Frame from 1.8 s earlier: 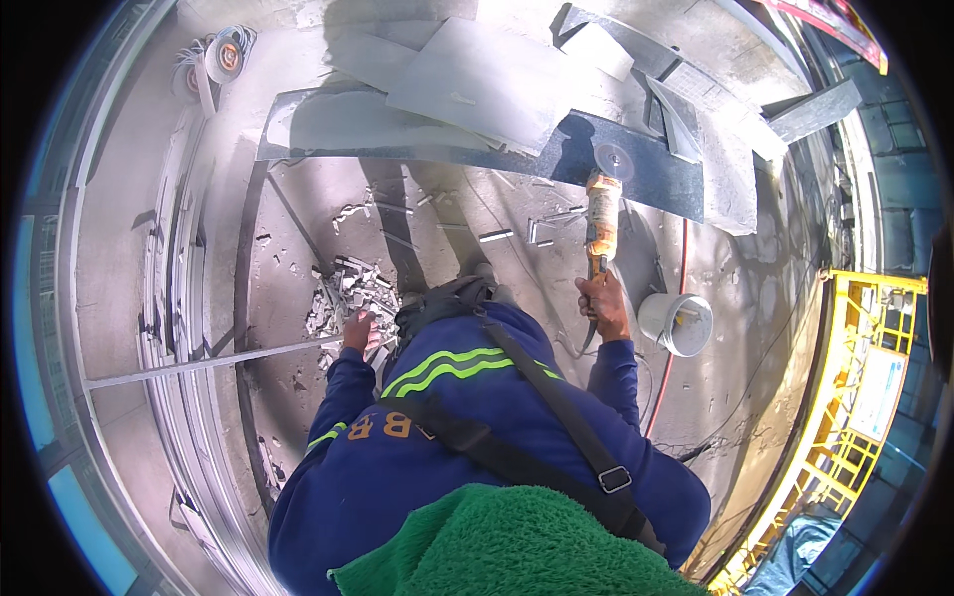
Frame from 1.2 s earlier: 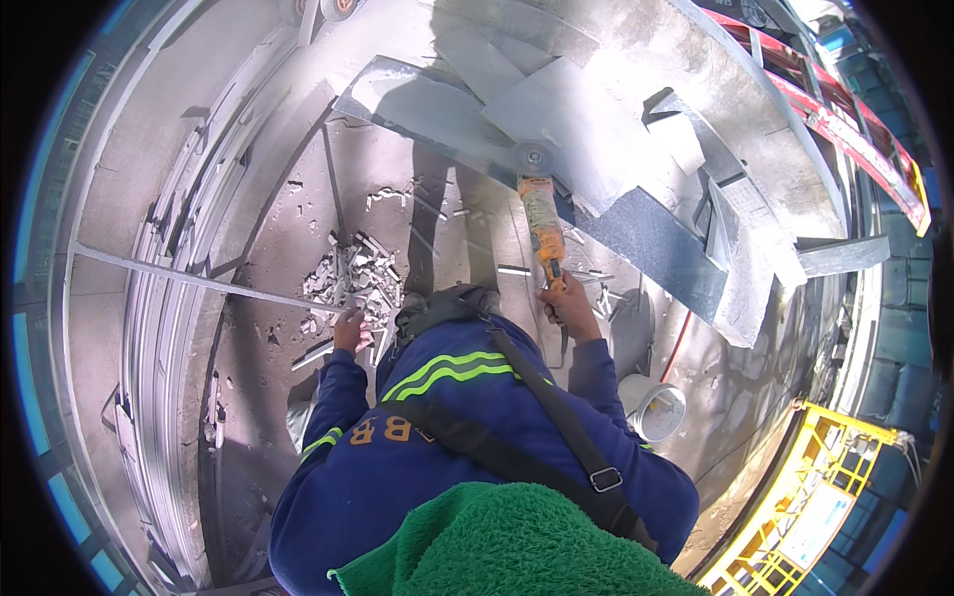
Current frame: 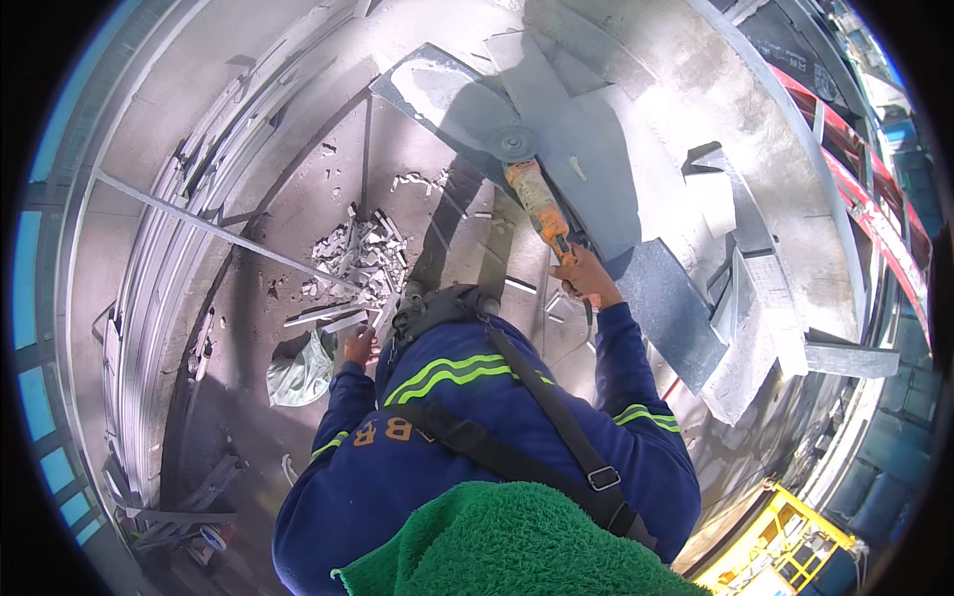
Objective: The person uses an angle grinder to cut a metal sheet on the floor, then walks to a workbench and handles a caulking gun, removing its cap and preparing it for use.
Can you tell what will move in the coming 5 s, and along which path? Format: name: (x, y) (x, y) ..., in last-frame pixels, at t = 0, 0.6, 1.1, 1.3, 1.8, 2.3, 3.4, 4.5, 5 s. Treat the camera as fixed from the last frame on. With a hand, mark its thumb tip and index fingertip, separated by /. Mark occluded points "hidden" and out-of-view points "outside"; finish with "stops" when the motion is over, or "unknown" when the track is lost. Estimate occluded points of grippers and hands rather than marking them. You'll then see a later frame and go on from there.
orange corded angle grinder: (538, 203) (474, 141) (447, 100) (449, 85) (422, 98) (485, 121) (481, 141) (360, 202) (326, 329)
left hand: (373, 329)/(371, 327) (353, 305)/(353, 305) (327, 267)/(329, 268) (321, 281)/(324, 284) (327, 259)/(329, 261) (337, 241)/(340, 243) (342, 252)/(345, 255) (367, 203)/(381, 197) (327, 322)/(340, 310)
right hand: (551, 270)/(556, 259) (491, 205)/(500, 199) (449, 153)/(461, 151) (444, 131)/(458, 130) (425, 151)/(439, 149) (465, 175)/(478, 177) (460, 205)/(473, 206) (406, 242)/(412, 247) (395, 341)/(398, 316)

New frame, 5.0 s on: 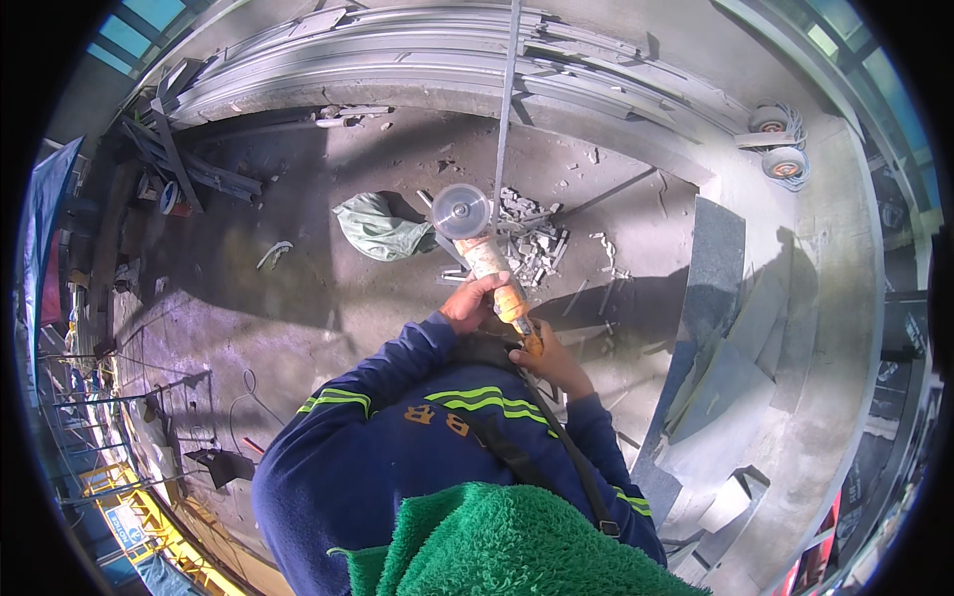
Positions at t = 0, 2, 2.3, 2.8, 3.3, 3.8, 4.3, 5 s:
orange corded angle grinder: (489, 271) (244, 325) (220, 309) (201, 336) (198, 369) (173, 360) (151, 358) (131, 361)
left hand: (504, 274)/(512, 276) (228, 313)/(239, 310) (215, 299)/(221, 299) (190, 337)/(197, 331) (191, 378)/(194, 372) (168, 370)/(171, 363) (149, 366)/(150, 361) (129, 367)/(131, 362)
right hand: (517, 345)/(529, 330) (399, 398)/(405, 398) (360, 387)/(364, 388) (316, 235)/(326, 239) (223, 189)/(230, 188) (193, 219)/(199, 220) (168, 243)/(171, 243) (151, 269)/(153, 267)

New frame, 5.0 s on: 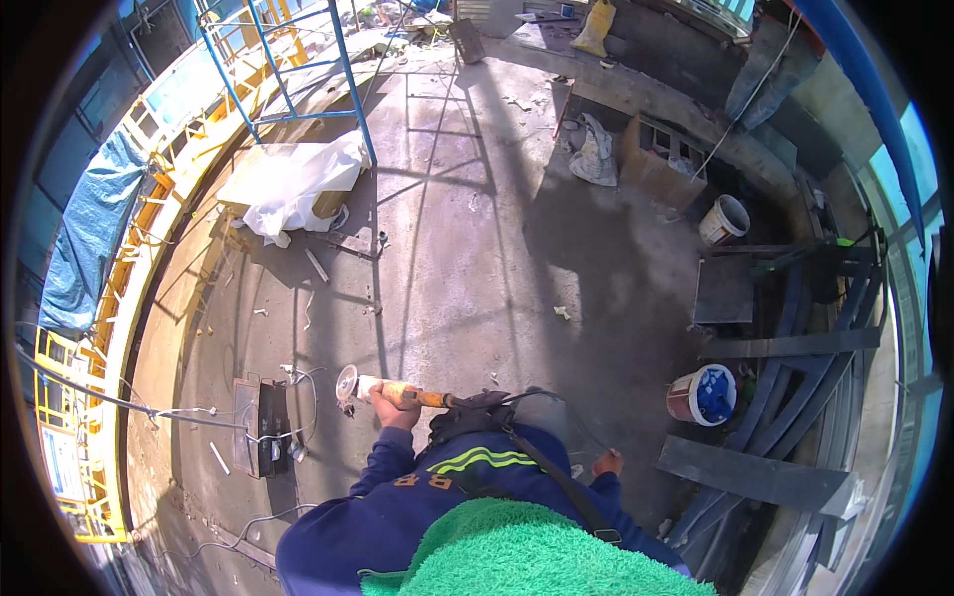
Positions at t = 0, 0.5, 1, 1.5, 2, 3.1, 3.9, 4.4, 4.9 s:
orange corded angle grinder: (392, 392) (434, 278) (457, 203) (454, 141) (441, 122) (520, 33) (554, 42) (553, 44) (559, 54)
left hand: (376, 383)/(393, 381) (412, 279)/(430, 276) (440, 201)/(450, 205) (449, 139)/(458, 143) (429, 129)/(438, 130) (523, 32)/(526, 38) (555, 42)/(556, 46) (554, 43)/(553, 46) (560, 50)/(557, 52)
right hand: (603, 457)/(605, 453) (603, 357)/(603, 361) (617, 274)/(617, 281) (595, 213)/(596, 221) (578, 194)/(582, 201) (561, 134)/(559, 134) (562, 125)/(563, 134) (569, 122)/(569, 129) (554, 123)/(554, 129)

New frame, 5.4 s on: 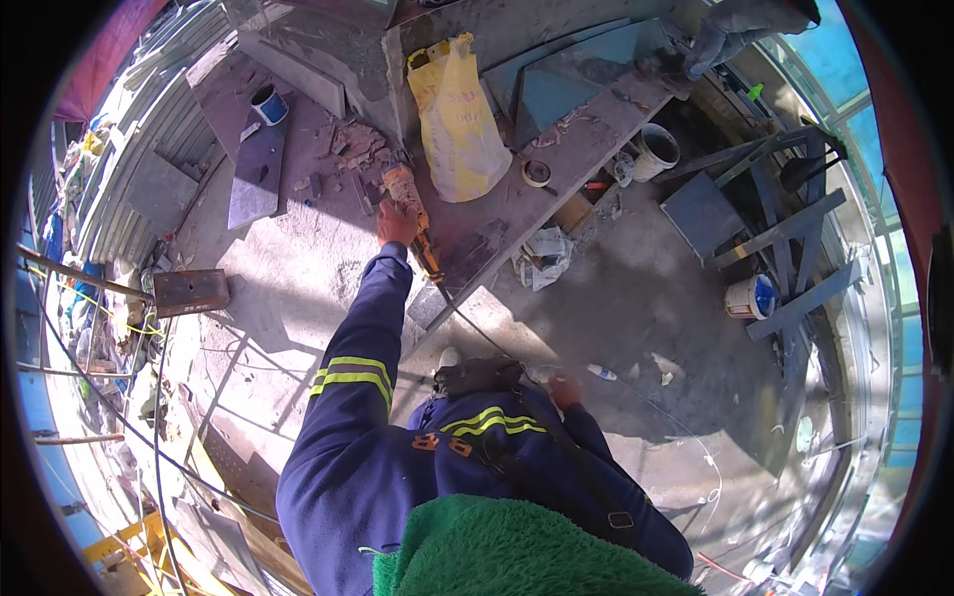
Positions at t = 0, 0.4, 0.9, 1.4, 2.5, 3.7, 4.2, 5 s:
left hand: (416, 207)/(390, 201) (424, 218)/(386, 211) (399, 223)/(383, 208) (419, 229)/(387, 197) (309, 484)/(511, 560) (514, 497)/(542, 496) (458, 393)/(451, 380) (442, 392)/(438, 390)
right hand: (544, 378)/(551, 375) (565, 402)/(564, 401) (546, 415)/(549, 415) (548, 414)/(552, 415) (545, 397)/(541, 406) (538, 427)/(537, 430) (549, 444)/(547, 446) (563, 413)/(560, 418)

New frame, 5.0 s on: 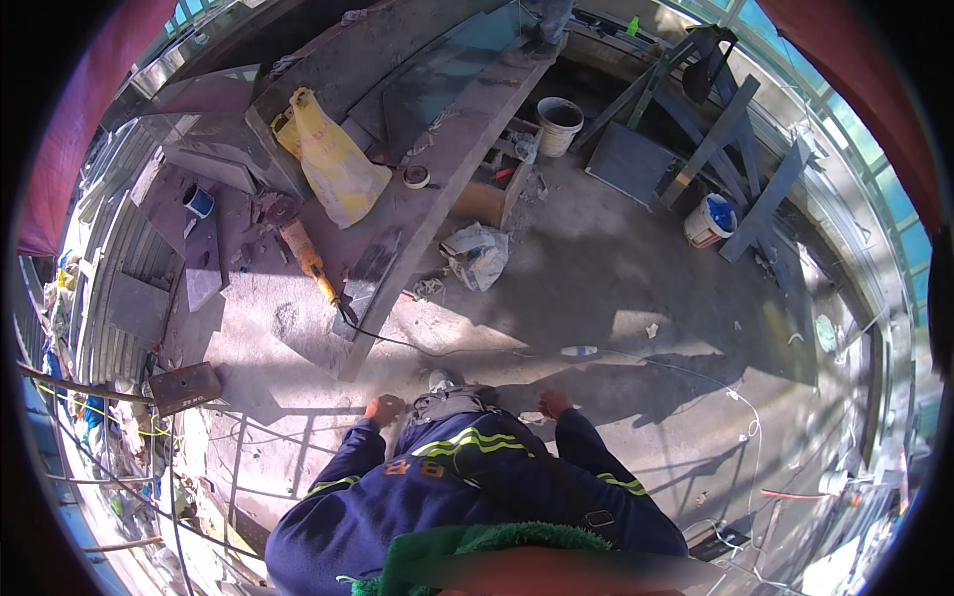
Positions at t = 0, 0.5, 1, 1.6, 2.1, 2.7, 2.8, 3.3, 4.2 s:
silver caulking gun with blue cap: hidden hidden outside outside (585, 14) (580, 131) (574, 162) (546, 194) (483, 229)
left hand: (403, 404)/(402, 404) (393, 402)/(393, 402) (380, 440)/(379, 444) (376, 424)/(373, 430) (384, 369)/(382, 375) (396, 366)/(395, 372) (397, 367)/(396, 373) (397, 316)/(398, 319) (450, 185)/(461, 170)
right hand: (537, 394)/(536, 399) (454, 262)/(458, 253) outside/(538, 21) outside/(564, 7) (589, 1)/(603, 12) (588, 112)/(590, 115) (580, 139)/(582, 142) (552, 168)/(552, 173) (485, 223)/(466, 237)

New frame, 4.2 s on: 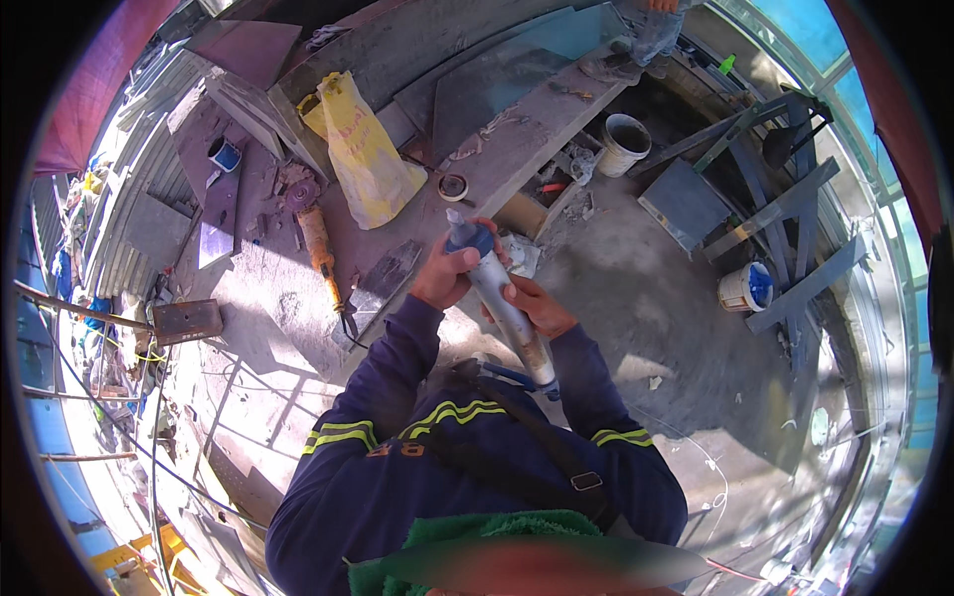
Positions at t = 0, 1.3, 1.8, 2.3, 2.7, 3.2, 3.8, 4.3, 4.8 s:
silver caulking gun with blue cap: (501, 302) (527, 289) (534, 293) (552, 299) (553, 299) (526, 298) (521, 302) stops
left hand: (473, 255)/(494, 225) (475, 297)/(451, 251) (340, 313)/(339, 303) (375, 401)/(372, 397) (391, 369)/(393, 373) (412, 374)/(405, 368) (387, 377)/(389, 383) (406, 344)/(411, 343) (470, 342)/(473, 343)
right hand: (506, 293)/(484, 292) (522, 329)/(524, 309) (542, 331)/(547, 302) (539, 334)/(549, 322) (544, 339)/(557, 322) (515, 336)/(528, 318) (509, 334)/(521, 313) (509, 349)/(520, 327) (513, 333)/(518, 316)

